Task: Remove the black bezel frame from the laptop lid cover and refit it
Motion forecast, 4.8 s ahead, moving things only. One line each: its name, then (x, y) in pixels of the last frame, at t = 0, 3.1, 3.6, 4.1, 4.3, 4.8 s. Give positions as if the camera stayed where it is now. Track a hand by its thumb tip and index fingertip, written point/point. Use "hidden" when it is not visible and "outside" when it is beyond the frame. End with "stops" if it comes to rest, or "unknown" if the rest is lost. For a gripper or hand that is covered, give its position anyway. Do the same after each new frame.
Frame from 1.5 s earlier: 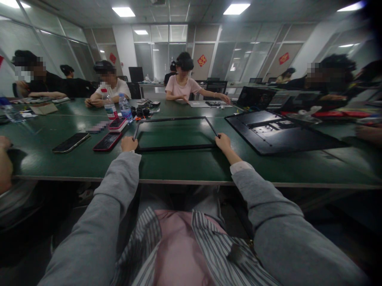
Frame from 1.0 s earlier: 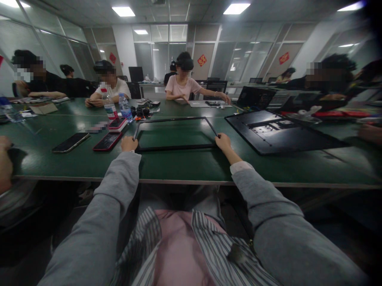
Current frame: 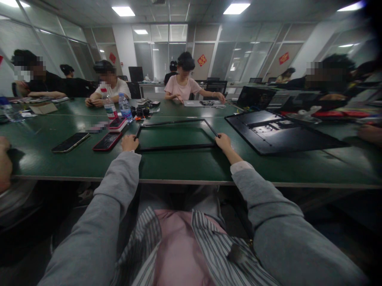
black bezel frame: (175, 133) (148, 79) (164, 86) (172, 112) (172, 115) (173, 125)
black laptop lid cover: (277, 130) hidden (175, 130) stops
left hand: (137, 139)/(136, 137) (134, 123)/(135, 130) (137, 124)/(135, 128) (150, 132)/(144, 133) (151, 134)/(144, 134) (148, 139)/(144, 138)

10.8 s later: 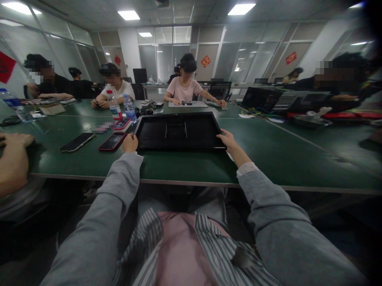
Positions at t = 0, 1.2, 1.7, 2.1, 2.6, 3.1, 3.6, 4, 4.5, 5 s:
black bezel frame: (177, 130) hidden (267, 99) (207, 100) (177, 116) (176, 129) (176, 135) stops
black laptop lid cover: (177, 131) hidden (286, 133) stops

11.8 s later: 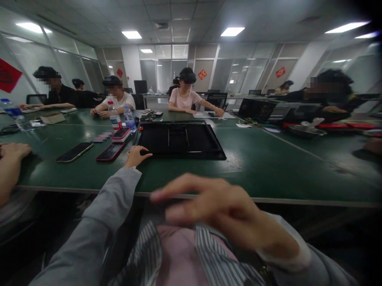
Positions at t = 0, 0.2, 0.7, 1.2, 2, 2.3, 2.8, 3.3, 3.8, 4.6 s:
left hand: (151, 154)/(147, 152) (152, 155)/(148, 153) (138, 148)/(135, 146) (136, 144)/(135, 141) (140, 146)/(138, 145) (139, 145)/(136, 145) stops
right hand: (191, 212)/(168, 194) (196, 152)/(186, 144) (216, 146)/(220, 141) (218, 146)/(216, 141) (220, 149)/(219, 144) (217, 147)/(216, 142) (216, 147)/(216, 141) (216, 147)/(216, 142) (216, 147)/(216, 142) (214, 144)/(215, 142)

